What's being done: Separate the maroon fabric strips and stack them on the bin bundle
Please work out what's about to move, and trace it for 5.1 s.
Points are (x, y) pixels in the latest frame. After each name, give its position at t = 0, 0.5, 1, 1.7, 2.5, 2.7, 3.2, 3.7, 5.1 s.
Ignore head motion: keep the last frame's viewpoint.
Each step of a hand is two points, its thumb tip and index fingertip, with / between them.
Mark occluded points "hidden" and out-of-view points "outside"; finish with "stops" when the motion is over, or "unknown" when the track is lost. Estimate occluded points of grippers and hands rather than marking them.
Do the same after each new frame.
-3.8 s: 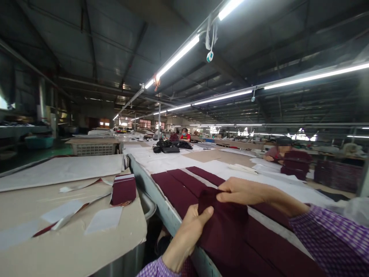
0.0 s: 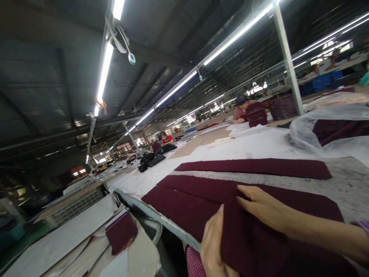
stack of maroon fabric strips: (249, 240) (248, 252) (258, 253) (259, 252) (246, 244) (246, 245) (231, 248) (230, 249) (232, 246)
left hand: (224, 225)/(221, 211) (214, 220)/(207, 206) (221, 225)/(207, 209) (231, 238)/(225, 215) (209, 220)/(214, 212) (213, 218)/(214, 210) (205, 224)/(203, 214) (207, 226)/(207, 215) (203, 221)/(199, 209)
right hand: (228, 199)/(224, 209) (229, 211)/(226, 211) (227, 209)/(220, 208) (227, 208)/(220, 211) (225, 205)/(222, 204) (224, 208)/(222, 206) (223, 210)/(217, 198) (227, 203)/(229, 207) (226, 209)/(247, 216)

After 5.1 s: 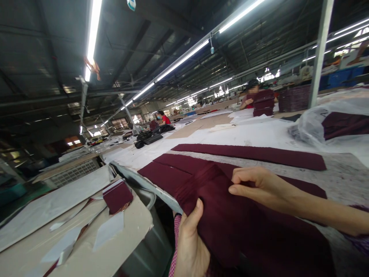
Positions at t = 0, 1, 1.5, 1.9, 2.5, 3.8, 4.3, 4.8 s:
stack of maroon fabric strips: (228, 217) (235, 223) (240, 228) (243, 228) (242, 228) (240, 228) (239, 228) (242, 231)
left hand: (202, 195)/(197, 184) (213, 200)/(210, 191) (226, 208)/(219, 192) (230, 211)/(220, 199) (222, 210)/(218, 195) (210, 199)/(222, 194) (209, 201)/(216, 199) (213, 203)/(216, 206)
right hand: (227, 186)/(247, 194) (228, 189)/(233, 196) (229, 196)/(220, 200) (233, 194)/(234, 211) (233, 197)/(227, 207) (241, 216)/(228, 217) (234, 213)/(226, 215) (240, 223)/(223, 225)

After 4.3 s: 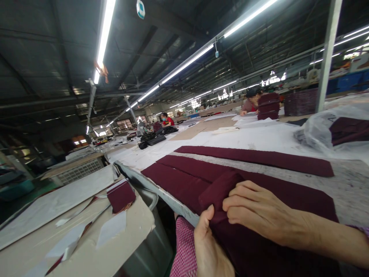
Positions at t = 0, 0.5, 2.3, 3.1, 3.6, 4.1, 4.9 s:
stack of maroon fabric strips: (242, 231) (246, 234) (225, 216) (226, 216) (222, 218) (222, 221) (219, 219)
left hand: (212, 203)/(219, 201) (216, 206)/(219, 208) (196, 193)/(208, 183) (210, 206)/(200, 191) (206, 205)/(198, 194) (204, 208)/(195, 196) (204, 205)/(196, 196)
right hand: (237, 215)/(229, 218) (243, 224)/(226, 226) unknown

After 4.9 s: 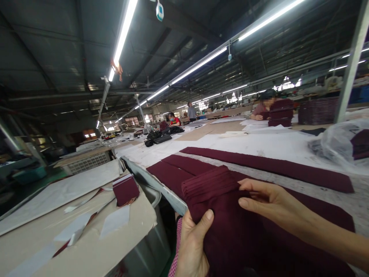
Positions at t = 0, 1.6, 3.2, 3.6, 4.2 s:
left hand: (213, 207)/(205, 198) (202, 199)/(204, 192) (189, 193)/(212, 190) (220, 215)/(211, 197) (214, 218)/(207, 203)
right hand: (234, 203)/(242, 201) (230, 216)/(229, 221) (235, 217)/(247, 219) (233, 209)/(246, 213) (234, 217)/(224, 203)

